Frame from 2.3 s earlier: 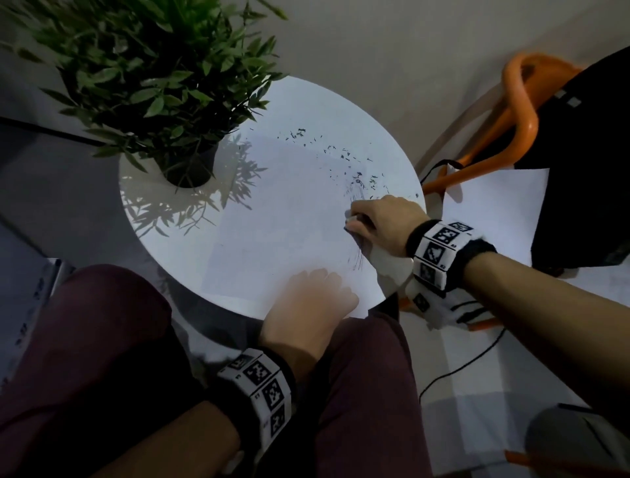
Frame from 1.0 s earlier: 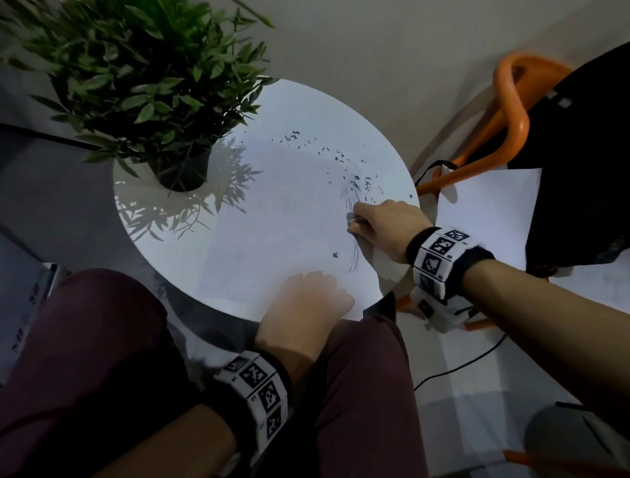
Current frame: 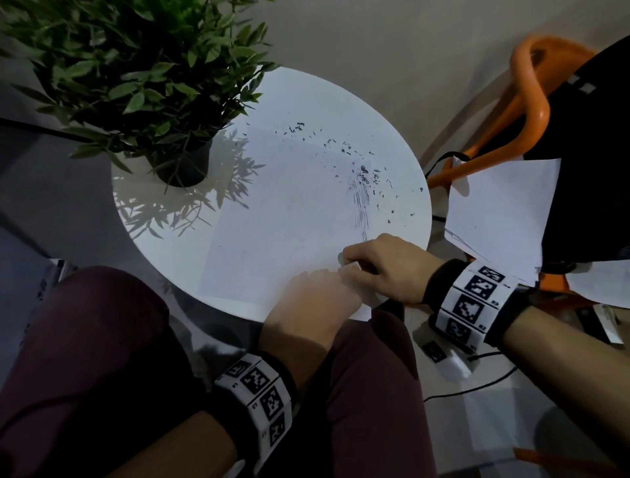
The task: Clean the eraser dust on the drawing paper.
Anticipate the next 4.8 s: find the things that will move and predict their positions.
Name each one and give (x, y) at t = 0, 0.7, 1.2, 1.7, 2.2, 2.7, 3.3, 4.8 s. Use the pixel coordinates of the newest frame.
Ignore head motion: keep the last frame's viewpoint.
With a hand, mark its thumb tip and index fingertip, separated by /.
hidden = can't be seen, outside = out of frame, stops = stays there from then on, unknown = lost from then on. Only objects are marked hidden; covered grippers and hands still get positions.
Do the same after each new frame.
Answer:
small white eraser: (343, 259) (352, 245) (361, 230) (358, 217) (372, 201) (375, 245) (362, 256) (353, 262)
left hand: (324, 308)/(338, 289) (315, 317)/(339, 289) (314, 321)/(340, 292) (316, 315)/(342, 293) (311, 306)/(336, 296) (321, 301)/(346, 285) (333, 326)/(349, 290) (342, 303)/(349, 293)
right hand: (338, 268)/(356, 276) (349, 254)/(351, 250) (358, 237)/(359, 233) (360, 212)/(373, 228) (370, 199)/(359, 218) (370, 246)/(388, 265) (356, 265)/(365, 262) (350, 276)/(358, 272)

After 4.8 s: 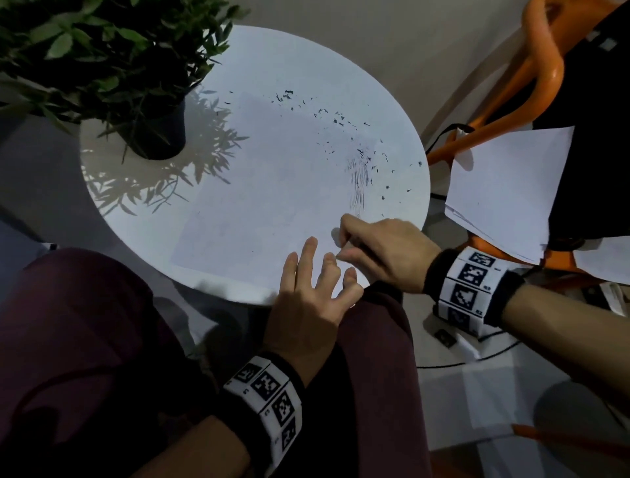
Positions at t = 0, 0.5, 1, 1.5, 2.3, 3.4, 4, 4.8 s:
small white eraser: (343, 239) (349, 231) (355, 212) (349, 212) (357, 212) (352, 214) (368, 220) (379, 185)
left hand: (333, 284)/(339, 273) (332, 286)/(337, 274) (332, 287)/(339, 275) (332, 285)/(340, 274) (333, 285)/(340, 273) (329, 290)/(339, 273) (327, 292)/(335, 275) (323, 297)/(332, 272)
right hand: (339, 254)/(348, 250) (345, 241)/(355, 235) (350, 223)/(361, 217) (346, 224)/(355, 220) (351, 225)/(362, 220) (342, 227)/(354, 222) (369, 209)/(368, 224) (386, 168)/(387, 179)

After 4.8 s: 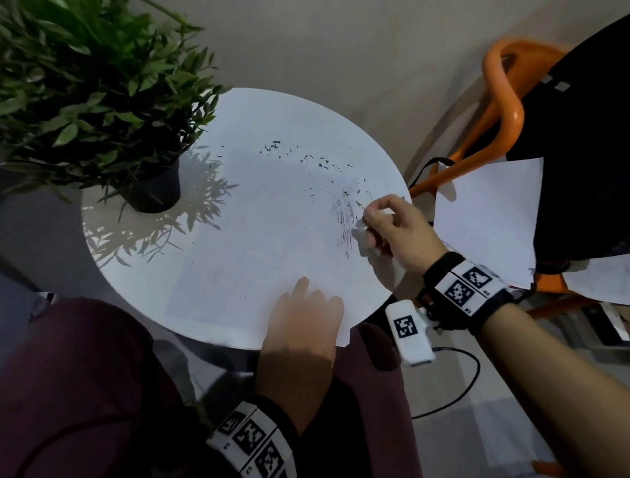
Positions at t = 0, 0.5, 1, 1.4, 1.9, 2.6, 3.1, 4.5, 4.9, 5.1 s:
small white eraser: (363, 223) (352, 251) (357, 225) (334, 160) (342, 171) (351, 227) (339, 251) (328, 234) (328, 233) (328, 255)
white drawing paper sheet: (266, 244) (266, 244) (261, 251) (254, 256) (255, 259) (259, 266) (255, 252) (251, 248) stops
left hand: (317, 335)/(325, 309) (349, 267)/(335, 228) (310, 273)/(296, 214) (306, 286)/(276, 220) (300, 289)/(275, 227) (294, 276)/(280, 212) (318, 293)/(307, 217) (319, 312)/(307, 214) stops
right hand: (368, 207)/(370, 217) (356, 240)/(357, 249) (361, 208)/(350, 229) (342, 146)/(328, 161) (350, 155)/(331, 178) (354, 206)/(349, 232) (324, 255)/(331, 251) (316, 239)/(329, 237) (317, 237)/(328, 234) (316, 261)/(324, 256)

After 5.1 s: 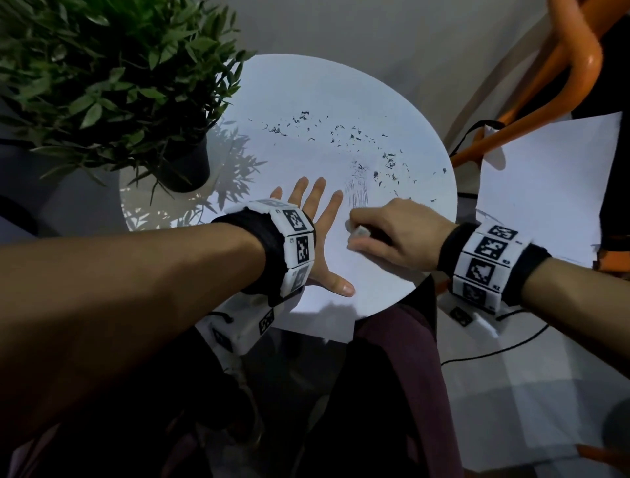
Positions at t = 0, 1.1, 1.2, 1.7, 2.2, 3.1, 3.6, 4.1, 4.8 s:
small white eraser: (360, 233) (358, 221) (358, 220) (368, 224) (355, 234) (359, 234) (380, 217) (355, 236) (346, 219)
left hand: (352, 290)/(336, 188) (353, 289)/(338, 188) (353, 290)/(338, 188) (357, 266)/(367, 202) (348, 282)/(360, 197) (349, 282)/(364, 194) (350, 282)/(363, 194) (352, 283)/(363, 194) (350, 283)/(357, 196)
right hand: (348, 240)/(356, 234) (349, 226)/(355, 220) (349, 226)/(357, 220) (363, 221)/(370, 224) (348, 233)/(359, 237) (350, 235)/(363, 241) (381, 204)/(385, 217) (347, 237)/(357, 242) (339, 223)/(349, 224)

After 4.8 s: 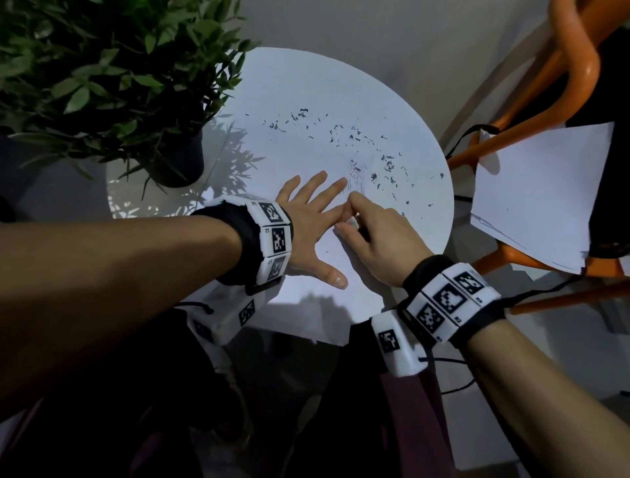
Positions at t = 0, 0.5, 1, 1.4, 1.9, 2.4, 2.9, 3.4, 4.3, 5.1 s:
small white eraser: (345, 221) (358, 215) (347, 196) (352, 185) (345, 220) (352, 199) (353, 221) (373, 210) (373, 215) (353, 224)
left hand: (347, 286)/(356, 198) (350, 284)/(347, 182) (348, 281)/(337, 177) (347, 280)/(338, 177) (348, 278)/(336, 176) (349, 279)/(338, 176) (346, 281)/(339, 179) (354, 276)/(351, 178) (357, 302)/(355, 263) (351, 300)/(348, 263)
right hand: (337, 224)/(348, 226) (344, 219)/(367, 220) (340, 203)/(351, 201) (345, 191)/(361, 189) (340, 223)/(352, 221) (344, 205)/(355, 201) (347, 223)/(357, 220) (370, 204)/(375, 218) (365, 215)/(372, 217) (349, 229)/(361, 225)

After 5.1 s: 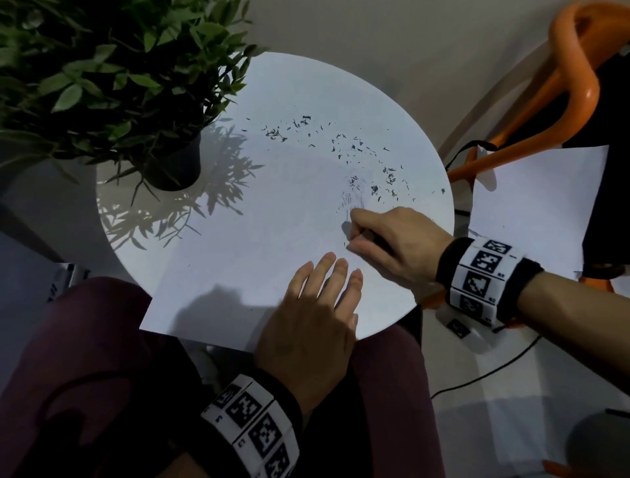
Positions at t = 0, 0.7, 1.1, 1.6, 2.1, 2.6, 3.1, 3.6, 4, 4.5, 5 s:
small white eraser: (353, 237) (353, 246) (351, 241) (364, 235) (361, 247) (377, 231) (371, 194) (350, 227) (348, 204) (345, 236) (342, 232)
left hand: (348, 315)/(346, 276) (351, 316)/(347, 276) (350, 313)/(348, 275) (349, 312)/(348, 274) (349, 311)/(347, 274) (349, 314)/(350, 278) (353, 318)/(339, 302) (356, 314)/(340, 280) (350, 318)/(339, 285) (337, 318)/(337, 298) (348, 311)/(343, 272)
right hand: (348, 241)/(361, 238) (346, 251)/(360, 250) (346, 247)/(359, 246) (358, 235)/(371, 237) (354, 248)/(367, 252) (361, 229)/(366, 236) (373, 189)/(368, 200) (341, 228)/(354, 229) (341, 210)/(355, 206) (340, 239)/(348, 239) (338, 236)/(351, 234)

